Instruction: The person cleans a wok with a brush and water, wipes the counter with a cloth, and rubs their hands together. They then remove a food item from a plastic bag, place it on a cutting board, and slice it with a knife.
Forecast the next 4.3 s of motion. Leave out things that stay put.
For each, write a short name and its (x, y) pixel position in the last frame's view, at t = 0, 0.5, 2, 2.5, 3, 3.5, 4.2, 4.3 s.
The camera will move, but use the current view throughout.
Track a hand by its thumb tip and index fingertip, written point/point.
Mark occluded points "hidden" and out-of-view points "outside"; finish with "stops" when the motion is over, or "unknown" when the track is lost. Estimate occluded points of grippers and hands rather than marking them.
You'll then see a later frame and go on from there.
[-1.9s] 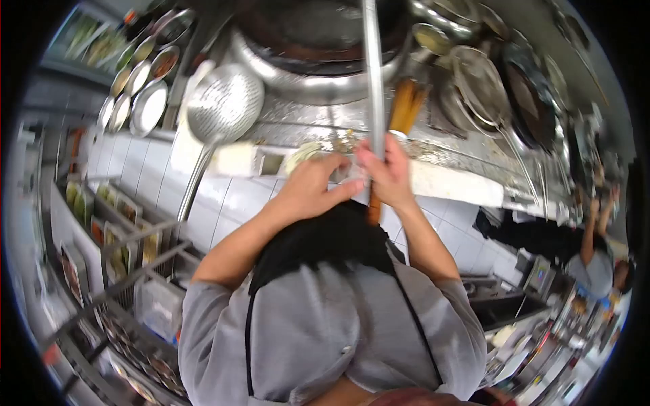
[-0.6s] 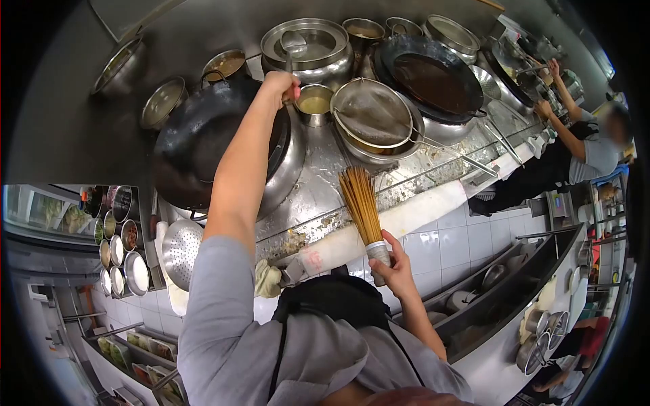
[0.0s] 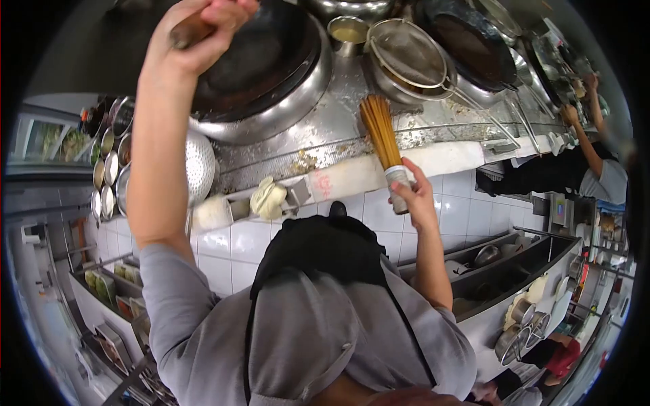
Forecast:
long steel ladle with wooden handle: (208, 20) (204, 151) (299, 139) (285, 128) (251, 105) (250, 161) outside outside
bamboo wok brush: (386, 147) (297, 157) (390, 136) (406, 134) (353, 144) (335, 148) stops
left hand: outside/(238, 0) (166, 202)/(192, 176) (252, 235)/(259, 186) (241, 235)/(242, 190) (234, 225)/(222, 181) (250, 209)/(242, 174) (279, 201)/(287, 232) (273, 224)/(285, 243)
right hand: (392, 185)/(403, 160) (341, 170)/(323, 147) (428, 149)/(418, 134) (436, 153)/(430, 133) (376, 172)/(379, 154) (332, 189)/(340, 167) (361, 26)/(367, 30) (365, 13)/(369, 16)

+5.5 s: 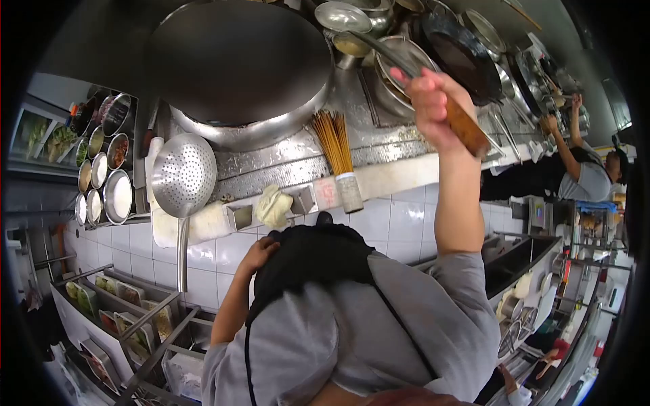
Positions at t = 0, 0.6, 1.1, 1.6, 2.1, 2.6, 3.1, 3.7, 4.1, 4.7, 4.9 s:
long steel ladle with wooden handle: (394, 58) (390, 184) (384, 184) (383, 182) (390, 121) (376, 5) outside (387, 130) (352, 186) (320, 187) (329, 188)
bamboo wok brush: (338, 157) (338, 157) (338, 157) (338, 157) (338, 157) (338, 157) (338, 157) (338, 157) (338, 157) (365, 167) (419, 172)
left hand: (277, 245)/(274, 246) (264, 248)/(258, 251) (253, 251)/(249, 255) (253, 256)/(250, 258) (249, 255)/(246, 259) (292, 236)/(291, 226) (276, 233)/(278, 232) (351, 208)/(360, 204) (365, 207)/(365, 210) (322, 195)/(326, 194) (329, 203)/(331, 202)
right hand: (428, 71)/(399, 72) (417, 224)/(393, 212) (407, 233)/(386, 224) (390, 234)/(387, 228) (399, 185)/(402, 172) (376, 21)/(379, 25) outside/(384, 2) (427, 154)/(395, 149) (362, 222)/(355, 232) (383, 202)/(386, 180) (438, 195)/(430, 184)

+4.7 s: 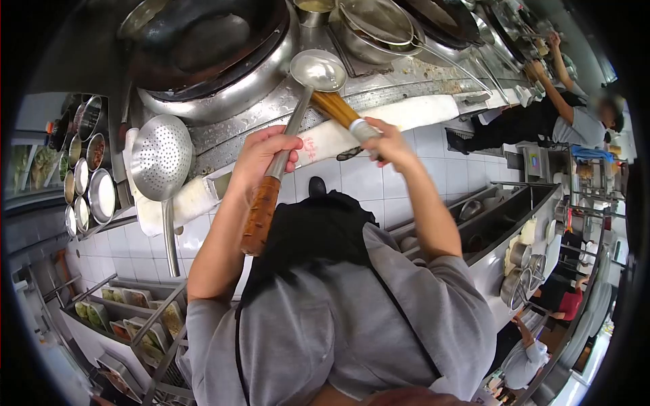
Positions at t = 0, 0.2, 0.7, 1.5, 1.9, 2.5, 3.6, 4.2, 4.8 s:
long steel ladle with wooden handle: (291, 130) (301, 131) (367, 121) (415, 114) (427, 110) (444, 105) (439, 99) (433, 100) (411, 128)
bamboo wok brush: (342, 114) (401, 111) (456, 88) (460, 86) (464, 90) (467, 78) (490, 76) (486, 81) (491, 105)
left hand: (295, 138)/(299, 137) (303, 146)/(306, 145) (360, 148)/(358, 140) (417, 129)/(411, 123) (428, 119)/(424, 115) (449, 116)/(445, 113) (440, 125)/(435, 109) (434, 129)/(429, 110) (414, 152)/(403, 140)
right hand: (366, 145)/(367, 124) (425, 130)/(415, 123) (467, 105)/(466, 94) (490, 105)/(479, 93) (495, 104)/(489, 87) (495, 92)/(489, 78) (509, 90)/(506, 81) (507, 95)/(503, 84) (519, 116)/(509, 115)

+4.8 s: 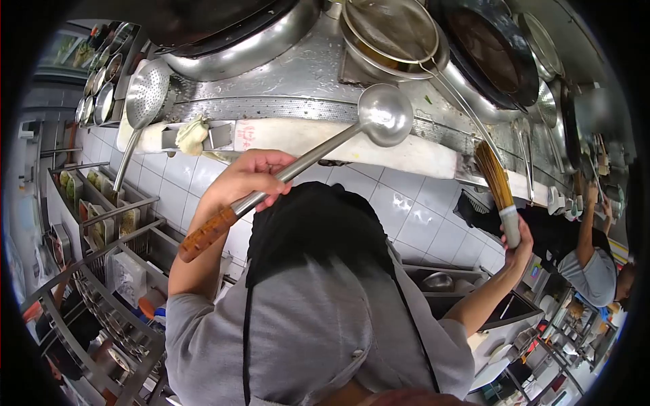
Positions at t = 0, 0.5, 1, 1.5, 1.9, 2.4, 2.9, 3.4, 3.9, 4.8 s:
long steel ladle with wooden handle: (310, 159) (178, 148) (172, 79) (485, 176) (499, 199) (466, 186) (466, 188) (468, 178) (499, 222) outside
bamboo wok brush: (499, 188) (402, 162) (299, 92) stops
left hand: (281, 187)/(300, 169) (147, 200)/(168, 170) (178, 123)/(197, 94) (269, 190)/(297, 185) (247, 189)/(268, 184) (252, 173)/(260, 176) (249, 164)/(255, 165) (224, 181)/(230, 183) (220, 186)/(225, 187) (224, 192)/(226, 195)
right hand: (524, 221)/(515, 212) (447, 205)/(441, 190) (208, 159)/(215, 142) (432, 218)/(442, 211) (475, 205)/(468, 199) (436, 190)/(428, 175) (442, 187)/(429, 182) (455, 185)/(447, 183) (490, 229)/(486, 231) outside

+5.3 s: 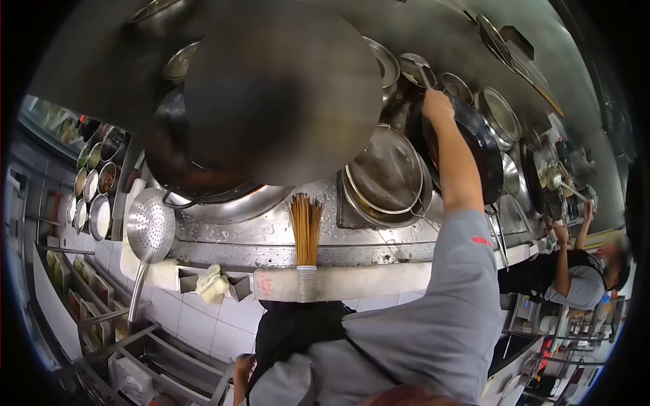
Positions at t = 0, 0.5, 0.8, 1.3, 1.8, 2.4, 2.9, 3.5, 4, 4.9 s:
long steel ladle with wooden handle: (426, 81) (325, 65) (259, 56) (261, 64) (277, 268) (262, 306) (262, 306) (322, 315) (331, 355) (332, 352)
bamboo wok brush: (306, 242) (306, 242) (306, 242) (306, 242) (306, 242) (301, 245) (268, 274) (277, 284) stops
pale yellow cloth: (212, 283) (212, 283) (212, 283) (212, 283) (212, 283) (218, 285) (216, 273) (224, 294) (253, 276) (337, 291)
left hand: (255, 356)/(256, 361) (239, 329)/(238, 327) (237, 357)/(236, 356) (234, 339)/(231, 338) (244, 306)/(245, 303) (211, 305)/(202, 288) (209, 294)/(201, 268) (223, 318)/(238, 300) (266, 315)/(287, 308) (345, 324)/(353, 306)
right hand: (430, 99)/(430, 98) (342, 80)/(336, 74) (268, 71)/(268, 71) (290, 93)/(292, 75) (317, 300)/(330, 277) (295, 292)/(304, 276) (267, 311)/(276, 285) (298, 313)/(305, 297) (303, 339)/(308, 320) (319, 372)/(331, 369)

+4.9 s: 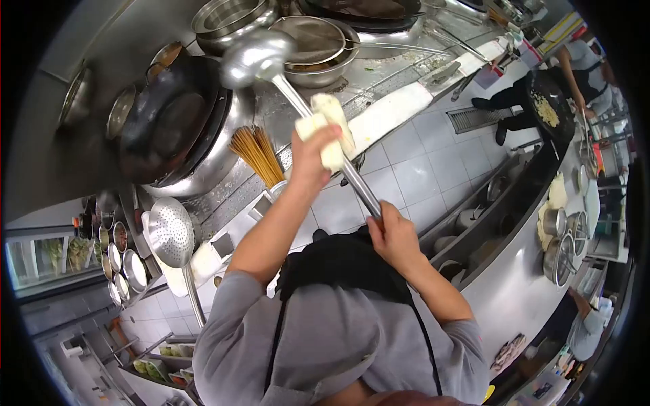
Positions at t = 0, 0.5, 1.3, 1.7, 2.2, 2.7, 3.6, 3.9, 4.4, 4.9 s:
long steel ladle with wooden handle: (317, 127) (462, 83) (483, 85) (423, 98) (427, 85) (419, 85) (429, 86) (421, 71) (440, 58) (472, 32)
pale yellow cloth: (327, 132) (430, 140) (412, 74) (331, 110) (308, 110) (285, 121) (283, 127) (292, 102) (377, 92) (359, 119)
wire mesh strainer with long handle: (310, 41) (310, 41) (308, 39) (312, 37) hidden hidden hidden (346, 13) stops
left hand: (337, 129)/(336, 116) (430, 154)/(423, 134) (401, 71)/(405, 70) (318, 97)/(329, 102) (309, 86)/(312, 98) (294, 100)/(284, 111) (290, 107)/(279, 116) (310, 83)/(289, 86) (385, 94)/(371, 89) (366, 123)/(348, 114)
right hand: (373, 221)/(380, 207) (446, 187)/(447, 184) (473, 163)/(479, 168) (456, 157)/(464, 159) (451, 128)/(457, 126) (447, 134)/(454, 133) (445, 143)/(452, 147) (445, 139)/(451, 140) (450, 127)/(455, 132) (461, 68)/(462, 71)

